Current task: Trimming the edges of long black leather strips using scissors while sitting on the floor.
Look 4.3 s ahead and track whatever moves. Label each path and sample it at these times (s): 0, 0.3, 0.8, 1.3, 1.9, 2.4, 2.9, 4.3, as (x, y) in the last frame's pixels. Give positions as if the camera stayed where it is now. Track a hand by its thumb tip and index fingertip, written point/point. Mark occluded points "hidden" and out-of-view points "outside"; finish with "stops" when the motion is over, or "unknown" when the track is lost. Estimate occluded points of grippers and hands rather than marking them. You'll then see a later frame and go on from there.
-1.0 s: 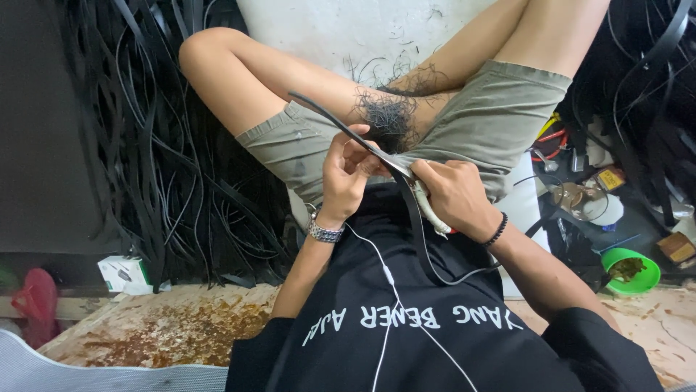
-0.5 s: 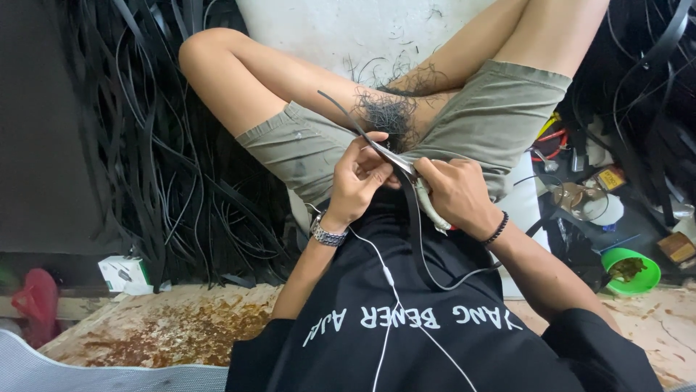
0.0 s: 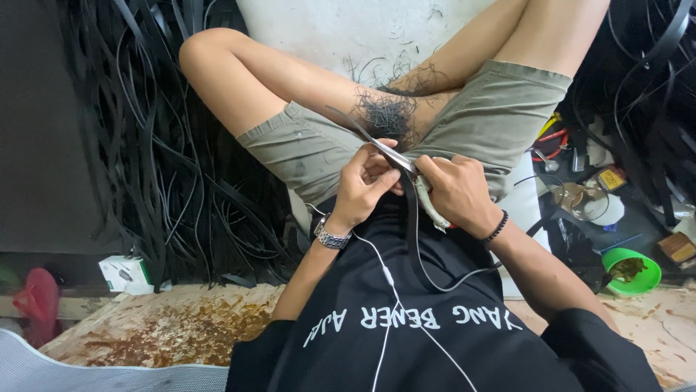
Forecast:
long black leather strip: (412, 218) (411, 218) (409, 214) (415, 218) (419, 213) (418, 226) (419, 230) (421, 235)
scissors with white wrapped handle: (416, 177) (418, 177) (433, 173) (422, 187) (430, 185) (419, 183) (417, 179) (439, 154)
left hand: (398, 172)/(393, 142) (398, 172)/(394, 143) (393, 167)/(389, 134) (362, 130)/(357, 106) (346, 128)/(335, 106) (374, 146)/(364, 119) (379, 153)/(362, 115) (389, 163)/(382, 123)
right hand: (430, 169)/(423, 173) (426, 173)/(423, 176) (414, 180)/(422, 180) (409, 190)/(418, 189) (423, 191)/(434, 183) (420, 183)/(425, 182) (427, 173)/(424, 176) (436, 160)/(447, 151)

